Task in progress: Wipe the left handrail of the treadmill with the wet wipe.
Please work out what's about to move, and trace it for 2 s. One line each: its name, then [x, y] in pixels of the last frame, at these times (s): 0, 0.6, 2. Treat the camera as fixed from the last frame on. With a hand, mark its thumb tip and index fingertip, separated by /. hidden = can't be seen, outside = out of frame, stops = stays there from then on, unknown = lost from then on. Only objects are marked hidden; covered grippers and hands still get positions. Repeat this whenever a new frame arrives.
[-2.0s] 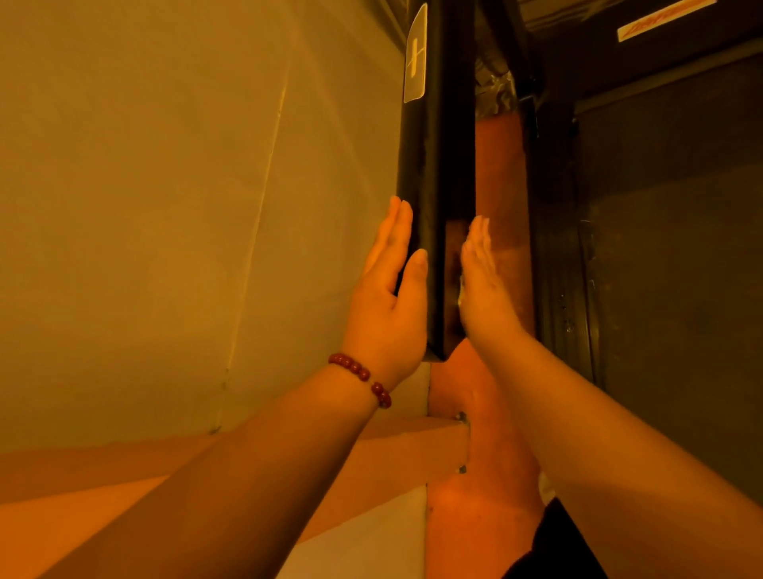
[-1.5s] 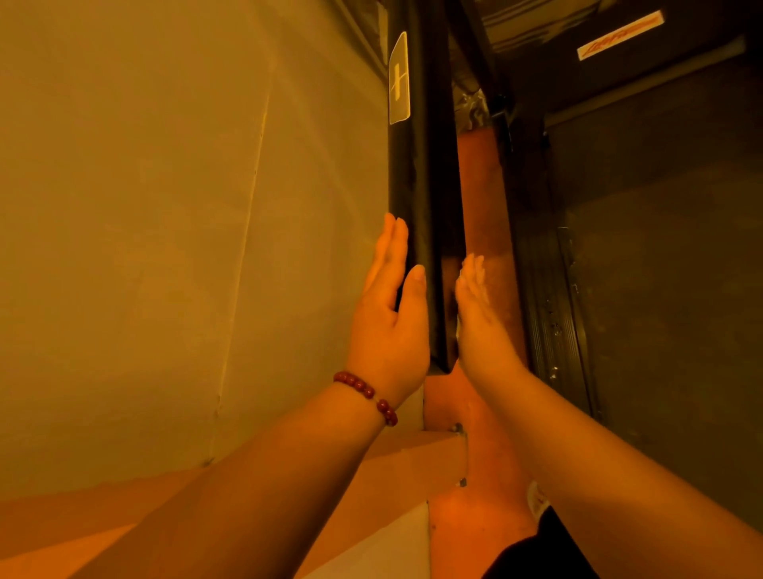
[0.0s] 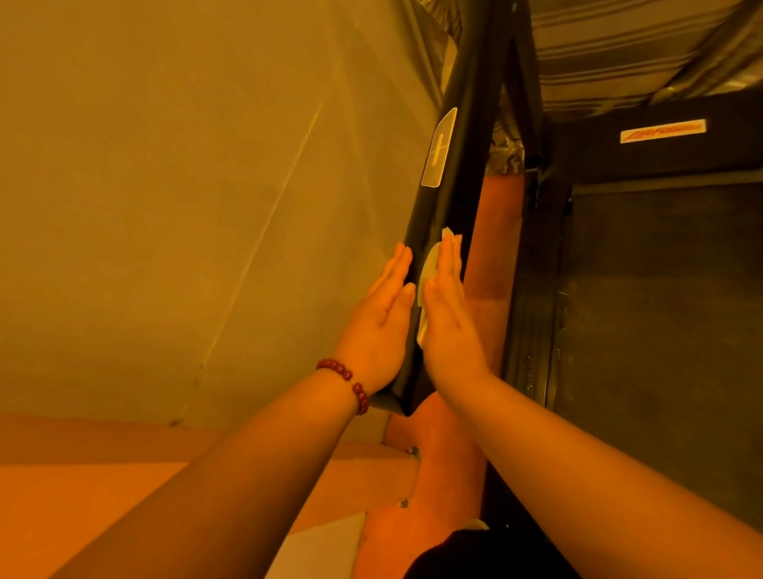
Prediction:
white wet wipe: [429, 281] [431, 293] [449, 312]
left hand: [410, 283]/[407, 245] [423, 253]/[416, 221] [430, 254]/[414, 216]
right hand: [428, 278]/[447, 238] [434, 278]/[450, 243] [433, 325]/[453, 286]

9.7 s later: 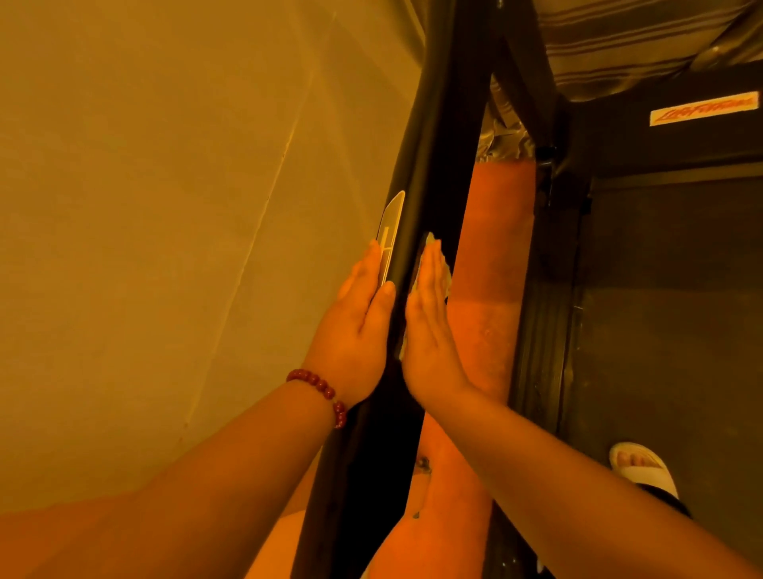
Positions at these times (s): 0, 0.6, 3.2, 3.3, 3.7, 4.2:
white wet wipe: [423, 284] [424, 219] hidden [449, 227] [426, 193] [433, 162]
left hand: [388, 282]/[376, 235] [388, 234]/[380, 211] [401, 210]/[403, 210] [397, 209]/[409, 203] [396, 165]/[405, 169] [396, 165]/[396, 162]
right hand: [411, 285]/[427, 245] [417, 227]/[426, 185] unknown

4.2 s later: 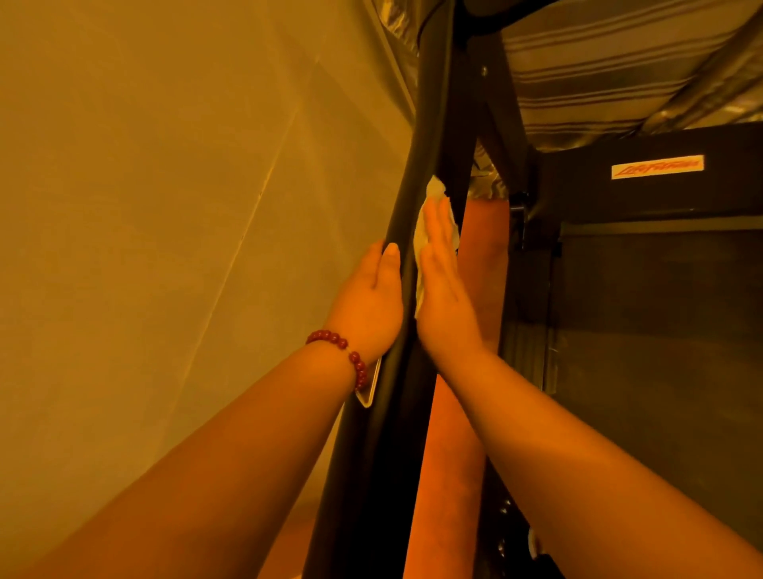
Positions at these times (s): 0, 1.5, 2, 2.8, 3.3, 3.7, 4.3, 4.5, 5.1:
white wet wipe: [429, 239] [447, 225] [449, 212] [452, 190] [440, 182] [446, 184] [456, 153] [457, 168] [459, 159]
left hand: [391, 242]/[388, 232] [416, 222]/[396, 187] unknown
right hand: [422, 246]/[431, 206] [441, 225]/[448, 191] unknown

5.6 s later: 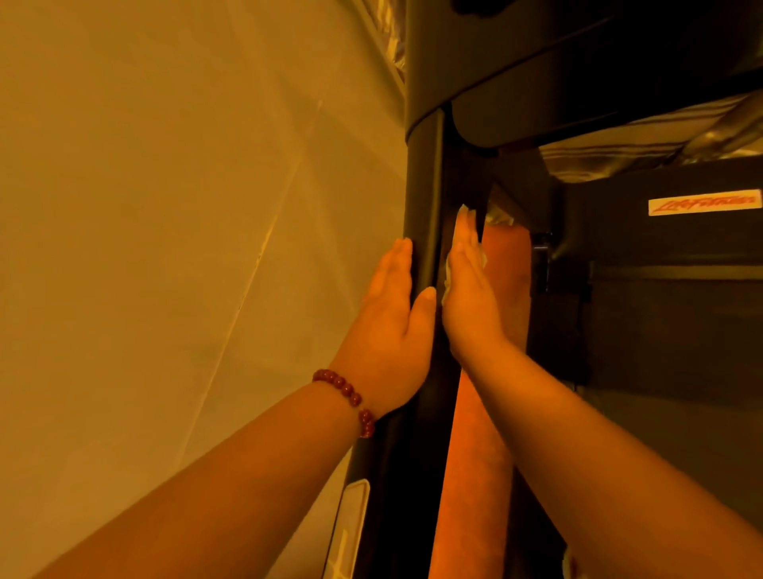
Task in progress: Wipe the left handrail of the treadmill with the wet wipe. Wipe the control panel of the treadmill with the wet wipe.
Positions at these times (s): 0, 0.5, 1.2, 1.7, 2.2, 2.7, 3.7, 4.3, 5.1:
white wet wipe: [458, 257] [456, 213] [458, 214] [479, 202] [484, 199] [483, 225] [509, 322] [478, 394] [480, 422]
left hand: [428, 285]/[407, 234] [428, 207]/[409, 171] [440, 209]/[418, 153] [440, 212]/[419, 157] [442, 209]/[419, 152] [439, 210]/[417, 153] [538, 353]/[549, 312] [393, 365]/[429, 336] [351, 368]/[446, 366]
right hand: [452, 253]/[462, 214] [440, 220]/[456, 172] [443, 219]/[453, 178] [469, 212]/[462, 177] [475, 202]/[483, 175] [479, 224]/[477, 223] [511, 260]/[472, 267] [538, 316]/[534, 346] [521, 372]/[499, 386]

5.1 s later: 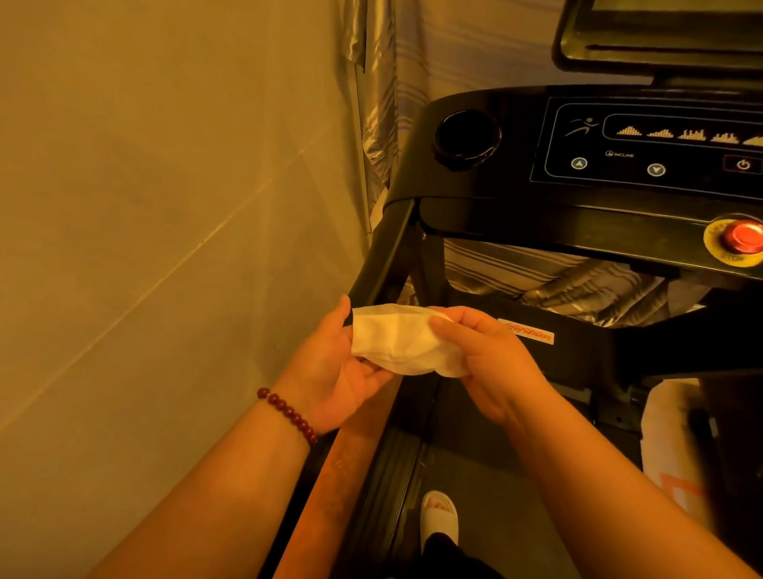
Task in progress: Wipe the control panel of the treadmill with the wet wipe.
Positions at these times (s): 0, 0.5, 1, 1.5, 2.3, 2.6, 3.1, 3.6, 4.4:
white wet wipe: [405, 340] [393, 341] [381, 340] [404, 285] [430, 214] [440, 219] [433, 214] [425, 203] [425, 194]
left hand: [347, 300]/[393, 317] [370, 324]/[373, 315] [366, 313]/[365, 293] [352, 282]/[361, 275] [402, 215]/[397, 197] stops
right hand: [431, 316]/[421, 319] [416, 325]/[410, 325] [374, 345]/[374, 337] [425, 306]/[418, 288] [455, 239]/[431, 204] [469, 259]/[450, 215] [462, 255]/[438, 216] [430, 247]/[430, 201] [416, 231]/[423, 177]

